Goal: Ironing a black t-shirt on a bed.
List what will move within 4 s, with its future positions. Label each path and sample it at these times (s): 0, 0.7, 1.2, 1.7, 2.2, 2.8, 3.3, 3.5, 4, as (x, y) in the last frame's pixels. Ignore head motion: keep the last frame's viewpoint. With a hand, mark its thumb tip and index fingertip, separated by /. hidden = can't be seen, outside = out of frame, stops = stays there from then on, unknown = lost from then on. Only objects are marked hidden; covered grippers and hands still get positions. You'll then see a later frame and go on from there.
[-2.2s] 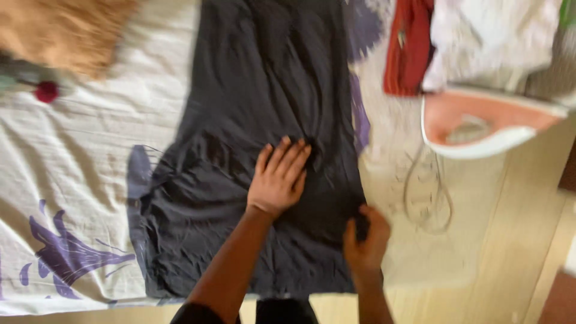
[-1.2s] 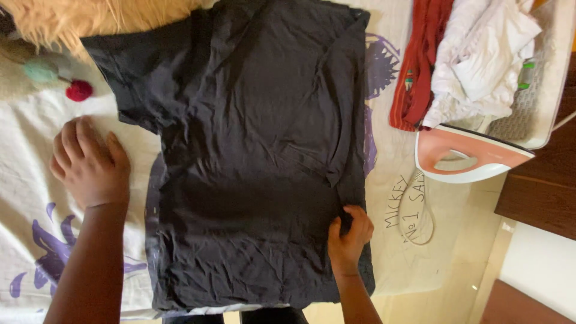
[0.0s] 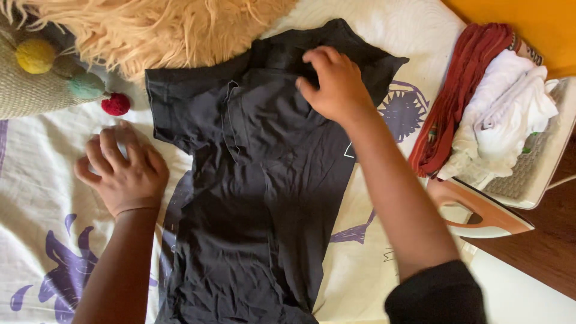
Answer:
black t-shirt: (261, 171) (269, 163) (286, 172) (269, 181) (275, 194) (289, 206) (288, 200) (286, 198) (285, 225)
left hand: (139, 152)/(123, 134) (144, 151)/(128, 127) (326, 319)/(323, 290) outside outside/(370, 321) outside/(360, 310) (380, 318)/(374, 304) (378, 317)/(372, 306) outside/(316, 318)
right hand: (302, 78)/(308, 52) (433, 138)/(423, 119) (417, 144)/(429, 106) (478, 128)/(469, 123) (440, 194)/(411, 180) (491, 157)/(472, 153) (500, 151)/(479, 146) (507, 154)/(470, 140) (424, 95)/(415, 86)

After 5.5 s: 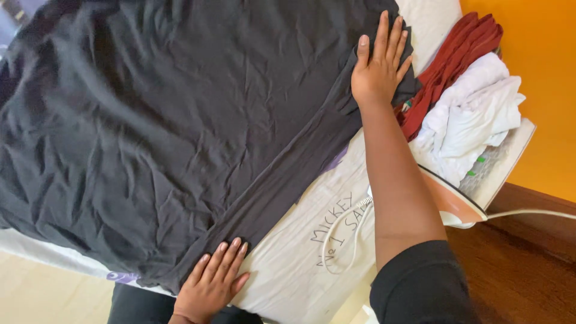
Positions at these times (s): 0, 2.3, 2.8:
black t-shirt: (193, 112) (245, 131) (240, 128)
right hand: (364, 39)/(387, 14) outside outside

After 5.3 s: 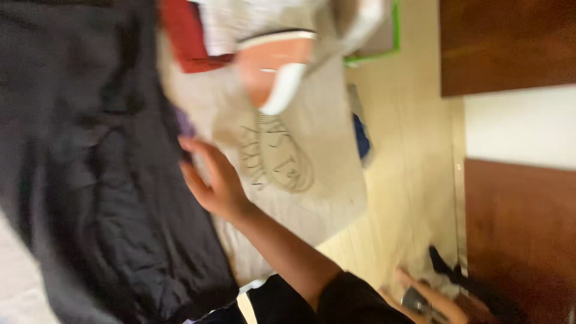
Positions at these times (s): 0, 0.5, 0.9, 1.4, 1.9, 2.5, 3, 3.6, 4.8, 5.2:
black t-shirt: hidden hidden hidden (124, 179) (56, 194) (61, 190) (61, 165) (82, 168) (70, 167) (70, 167)
orange and white iron: (275, 70) (275, 70) (275, 70) (275, 70) (275, 70) (275, 70) (275, 70) (275, 70) (110, 246) (10, 152)
right hand: (185, 166)/(186, 142) (258, 206)/(258, 192) (267, 207)/(268, 188) (275, 223)/(274, 208) (102, 260)/(107, 250) (133, 310)/(147, 292) outside outside (80, 288)/(106, 255) outside

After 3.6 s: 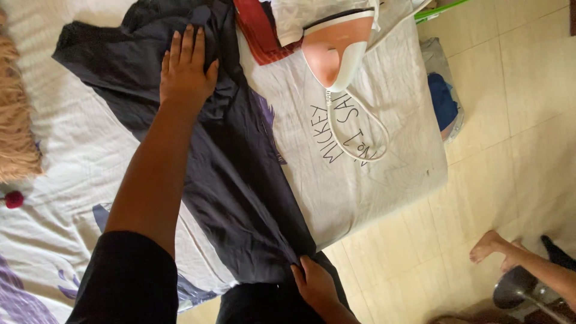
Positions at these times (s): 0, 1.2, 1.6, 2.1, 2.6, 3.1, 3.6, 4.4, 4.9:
orange and white iron: (337, 50) (238, 198) (180, 144) (178, 171) (98, 78) (179, 116) (191, 59) (202, 79) (273, 217)
left hand: (216, 64)/(199, 28) (250, 236)/(225, 233) (252, 233)/(230, 228) (254, 234)/(235, 227) (250, 236)/(232, 229) (251, 236)/(234, 227) (242, 243)/(223, 236) (232, 248)/(210, 242) (234, 245)/(212, 239)
right hand: (293, 267)/(300, 265) (231, 220)/(243, 201) (167, 150)/(179, 127) (171, 177)/(178, 158) (73, 83)/(75, 50) (171, 120)/(179, 96) (164, 53)/(190, 29) (179, 77)/(205, 59) (253, 239)/(266, 221)

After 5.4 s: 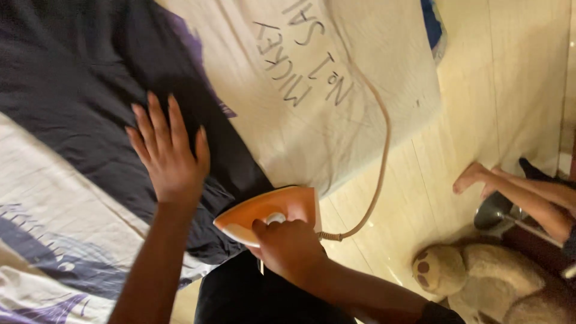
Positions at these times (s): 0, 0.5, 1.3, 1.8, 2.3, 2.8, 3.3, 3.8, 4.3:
black t-shirt: (108, 95) (108, 95) (108, 95) (108, 95) (108, 95) (108, 95) (108, 95) (130, 93) (135, 108)
orange and white iron: (268, 216) (275, 238) (280, 238) (273, 162) (306, 36) (271, 27) stops
left hand: (201, 128)/(170, 98) (193, 96)/(166, 67) (194, 83)/(174, 50) (184, 97)/(168, 67) (179, 106)/(168, 76) (185, 113)/(175, 86) (177, 102)/(162, 71) (51, 142)/outside outside
right hand: (253, 248)/(261, 227) (269, 266)/(275, 249) (282, 264)/(283, 258) (260, 170)/(271, 155) (306, 42)/(323, 21) outside (213, 112)/(219, 85) (207, 111)/(206, 91) (93, 19)/(100, 9)

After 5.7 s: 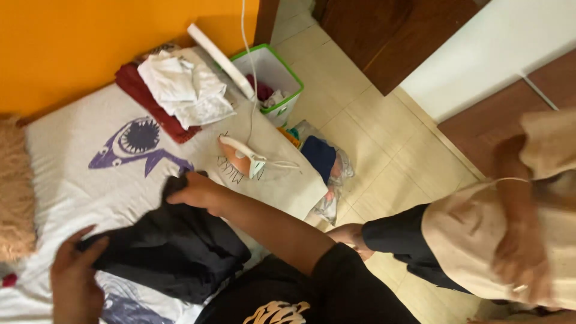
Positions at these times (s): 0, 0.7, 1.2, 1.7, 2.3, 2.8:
black t-shirt: (171, 250) (163, 203) stops
left hand: (107, 244)/(98, 228) (175, 294)/(163, 285) unknown
right hand: (167, 202)/(174, 186) (254, 231)/(251, 221) (267, 267)/(269, 267) (278, 281)/(280, 280) (287, 250)/(286, 251) (283, 249)/(282, 248)

